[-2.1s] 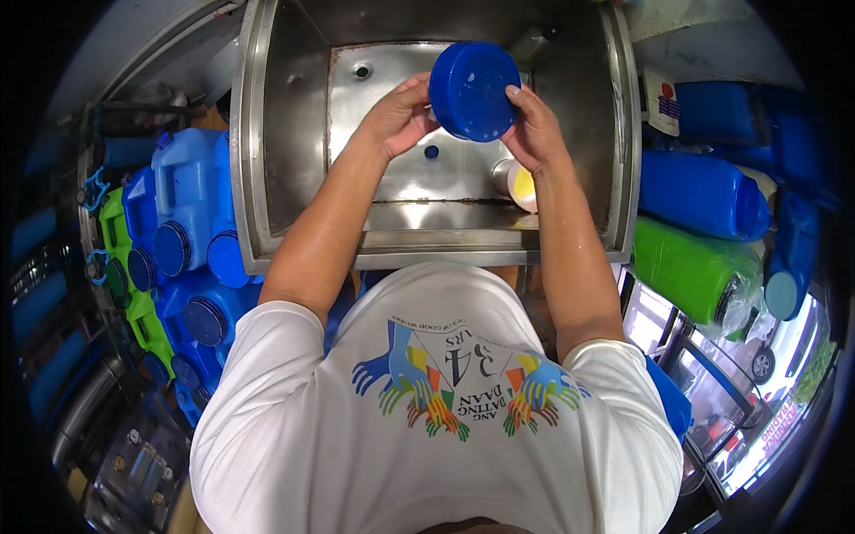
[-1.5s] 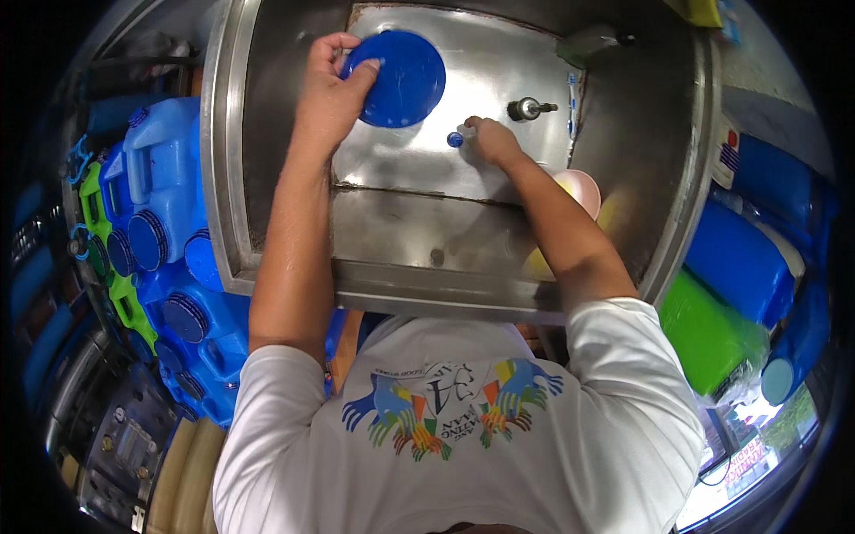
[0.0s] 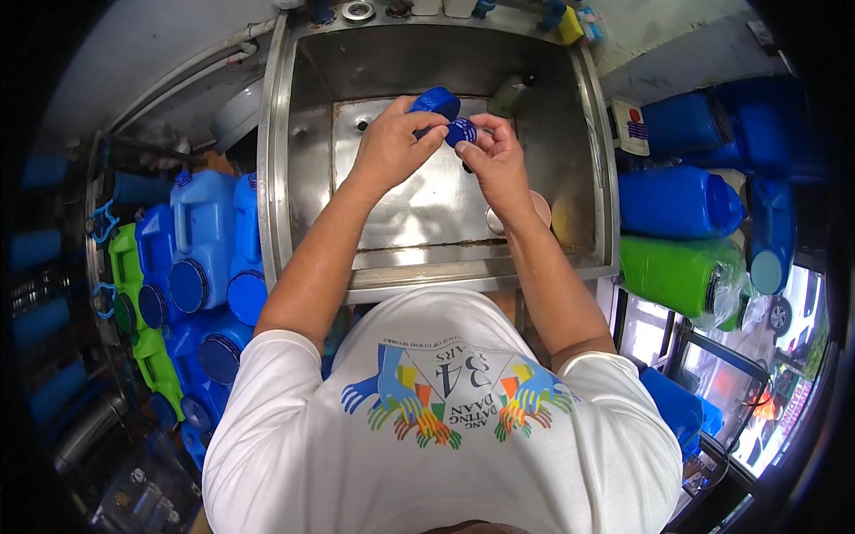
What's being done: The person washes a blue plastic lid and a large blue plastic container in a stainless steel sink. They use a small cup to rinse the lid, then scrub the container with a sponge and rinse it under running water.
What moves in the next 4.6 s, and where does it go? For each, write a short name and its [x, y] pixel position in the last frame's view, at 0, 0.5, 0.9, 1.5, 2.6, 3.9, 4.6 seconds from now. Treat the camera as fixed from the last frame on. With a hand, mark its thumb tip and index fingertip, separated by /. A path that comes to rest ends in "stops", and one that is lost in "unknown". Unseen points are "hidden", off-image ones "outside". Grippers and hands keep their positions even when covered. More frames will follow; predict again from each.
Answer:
large blue plastic lid: [436, 105] [447, 104] [430, 106] [442, 125] [442, 121] [438, 133] [471, 166]
small blue screw cap: [460, 132] [468, 142] [481, 151] [467, 142] [467, 138] hidden hidden
purple plastic cap seal: [460, 132] [467, 142] [479, 150] [463, 142] [459, 135] [394, 148] hidden
left hand: [445, 135]/[442, 121] [447, 136]/[445, 129] [437, 126]/[433, 122] [452, 144]/[447, 134] [444, 129]/[441, 127] [397, 125]/[401, 127] [249, 136]/[246, 137]
right hand: [458, 145]/[468, 121] [466, 156]/[469, 124] [480, 165]/[482, 133] [452, 154]/[459, 127] [462, 149]/[468, 124] [453, 134]/[445, 118] [490, 165]/[485, 157]

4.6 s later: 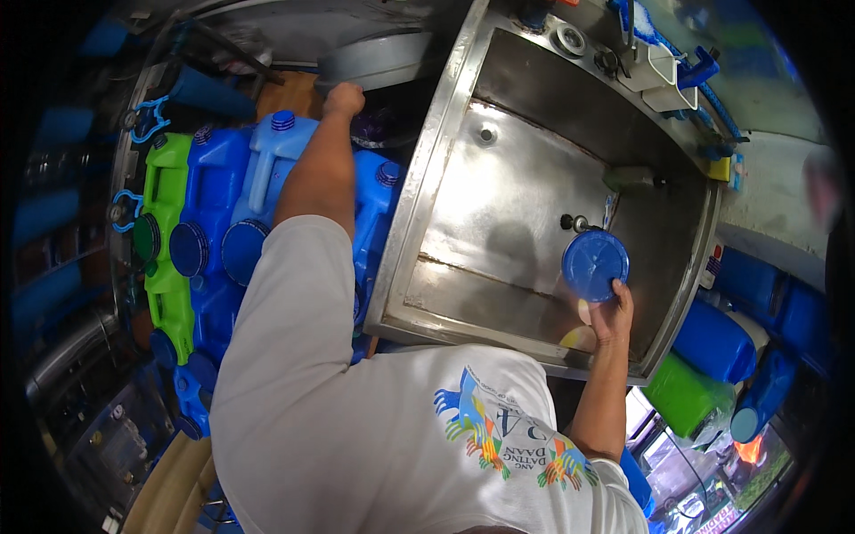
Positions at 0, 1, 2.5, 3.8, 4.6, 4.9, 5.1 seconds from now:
large blue plastic lid: [596, 266] [577, 289] [579, 293] [604, 200] [618, 206] stops
left hand: [362, 93]/[357, 92] [442, 163]/[429, 108] [437, 151]/[436, 109] [625, 158]/[620, 169] [635, 164]/[626, 160] [640, 164]/[633, 165] [639, 167]/[635, 165]
right hand: [614, 279]/[609, 262] [570, 294]/[575, 289] [586, 295]/[582, 291] [632, 180]/[621, 173] [636, 191]/[625, 177] [644, 193]/[636, 184] [639, 199]/[632, 187]

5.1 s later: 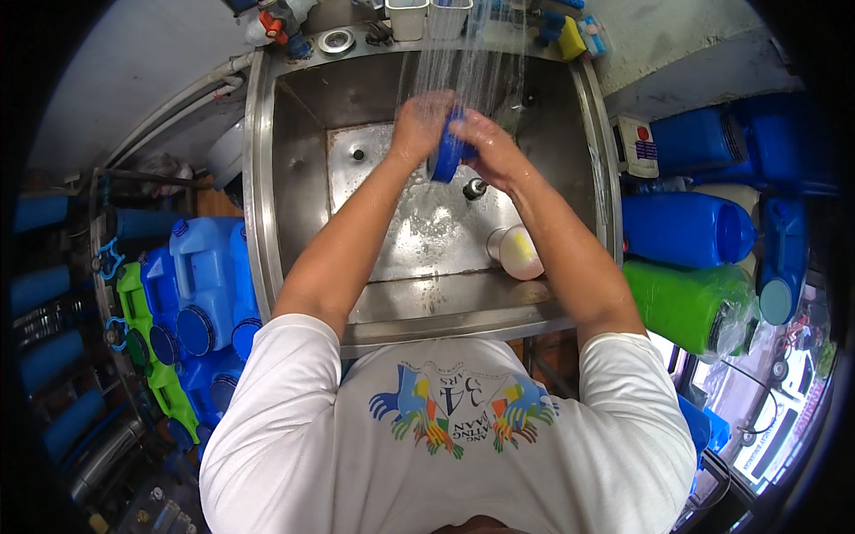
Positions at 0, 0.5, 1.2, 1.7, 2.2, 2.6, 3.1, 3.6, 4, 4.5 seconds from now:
large blue plastic lid: [449, 144] [447, 131] [446, 134] [443, 117] [441, 120] [422, 141] [422, 150] [437, 162] [442, 162] [431, 130]
small blue screw cap: hidden [466, 141] hidden hidden hidden [461, 171] [457, 176] [471, 184] [479, 186] [463, 165]
translucent white lid liner: hidden hidden hidden hidden [441, 120] [422, 143] [423, 151] [437, 161] [391, 113] [363, 98]
left hand: [445, 99]/[450, 101] [446, 94]/[454, 101] [449, 88]/[448, 98] [439, 77]/[454, 91] [422, 105]/[424, 98] [400, 118]/[393, 114] [411, 162]/[407, 127] [427, 173]/[423, 133] [371, 114]/[364, 104] [343, 102]/[348, 98]
right hand: [448, 128]/[441, 122] [441, 150]/[439, 133] [440, 141]/[437, 129] [440, 123]/[437, 118] [442, 127]/[445, 119] [454, 146]/[453, 131] [450, 154]/[450, 140] [459, 164]/[457, 154] [463, 170]/[460, 162] [452, 146]/[451, 134]

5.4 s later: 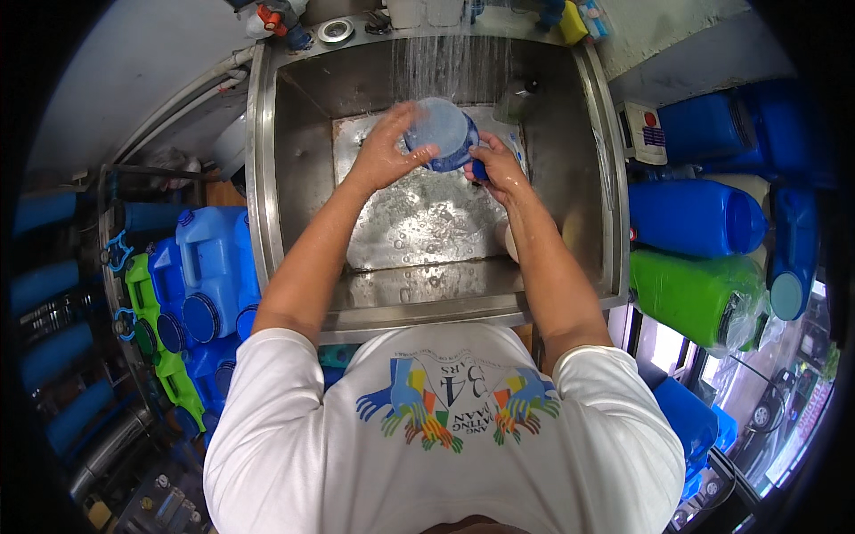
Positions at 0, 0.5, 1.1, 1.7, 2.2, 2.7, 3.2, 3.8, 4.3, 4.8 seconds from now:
large blue plastic lid: [448, 140] [359, 113] [389, 128] [433, 124] [428, 128] [480, 121] [433, 151] [448, 155] [463, 149] [461, 164]
small blue screw cap: [478, 170] [435, 112] [443, 104] [472, 160] [472, 164] [472, 168] [472, 171] [476, 176] [490, 173] [491, 187]
translucent white lid liner: [436, 127] [365, 113] [389, 128] [433, 124] [416, 142] [428, 129] [341, 117] [426, 137] [429, 133] [437, 146]
left hand: [430, 150]/[415, 106] [353, 113]/[340, 107] [345, 117]/[370, 114] [391, 102]/[409, 103] [377, 110]/[418, 125] [410, 120]/[422, 124] [322, 122]/[334, 122] [401, 130]/[411, 131] [404, 122]/[413, 119] [408, 127]/[421, 135]
right hand: [470, 149]/[469, 137] [440, 94]/[430, 96] [446, 102]/[437, 93] [457, 138]/[453, 140] [449, 144]/[457, 129] [486, 136]/[495, 133] [468, 151]/[464, 149] [467, 154]/[462, 149] [482, 149]/[478, 143] [484, 161]/[481, 155]

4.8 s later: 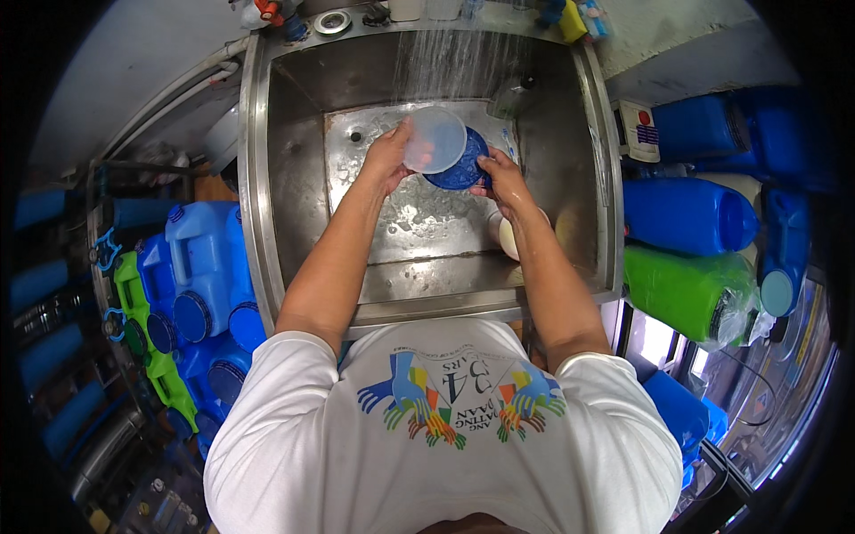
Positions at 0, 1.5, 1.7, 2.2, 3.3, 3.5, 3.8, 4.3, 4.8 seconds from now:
large blue plastic lid: [457, 159] [372, 126] [350, 142] [387, 130] [432, 106] [449, 114] [446, 127] [425, 138] [418, 121]
small blue screw cap: [486, 182] [445, 130] [400, 85] [416, 89] hidden hidden hidden hidden hidden
translucent white lid liner: [433, 140] [385, 126] [352, 141] [387, 130] hidden hidden hidden [424, 138] [417, 122]
left hand: [405, 120]/[417, 129] [359, 118]/[365, 114] [316, 129]/[337, 128] [350, 112]/[374, 115] [444, 90]/[411, 73] [451, 75]/[431, 78] [459, 77]/[453, 71] [388, 96]/[418, 99] [389, 91]/[398, 83]
right hand: [480, 156]/[477, 150] [453, 108]/[439, 115] [403, 70]/[398, 75] [419, 87]/[414, 84] [453, 85]/[437, 81] [482, 88]/[452, 87] [457, 77]/[443, 77] [402, 89]/[409, 84] [446, 119]/[439, 117]

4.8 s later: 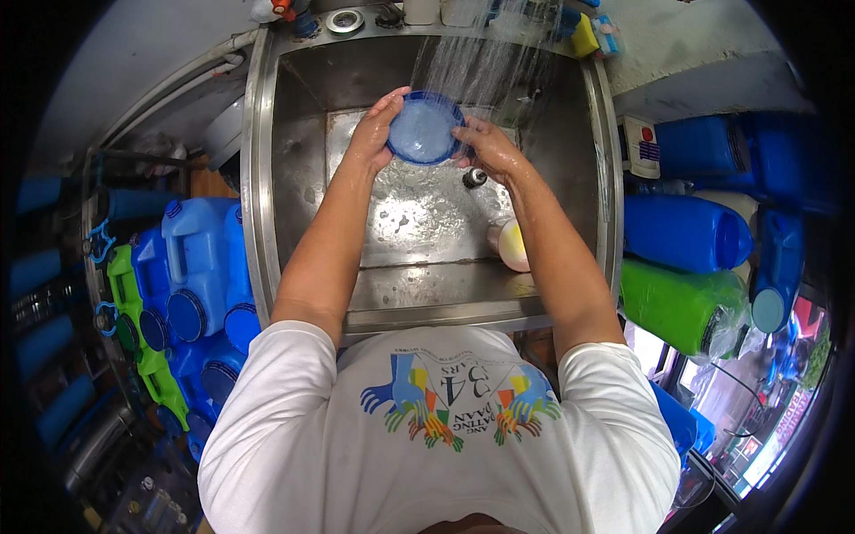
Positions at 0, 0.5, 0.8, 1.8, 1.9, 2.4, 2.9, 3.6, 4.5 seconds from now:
large blue plastic lid: [426, 128] [439, 111] [431, 114] [336, 68] [326, 53] [323, 8] [319, 32] [500, 51] outside
small blue screw cap: hidden hidden [464, 131] [445, 113] [444, 116] [473, 97] hidden hidden hidden
translucent white lid liner: [425, 129] [439, 114] [415, 101] [336, 68] [326, 53] [323, 8] [317, 33] [500, 50] outside
left hand: [399, 96]/[408, 88] [431, 107]/[395, 94] [406, 94]/[450, 110] [296, 50]/[327, 54] [274, 34]/[320, 40] outside [286, 5]/[285, 15] [500, 28]/[493, 23] outside
right hand: [455, 128]/[448, 125] [460, 117]/[466, 110] [461, 105]/[447, 107] [449, 106]/[436, 96] [455, 108]/[441, 100] [482, 93]/[467, 91] [487, 195]/[488, 195] [484, 162]/[487, 162] [465, 174]/[462, 174]

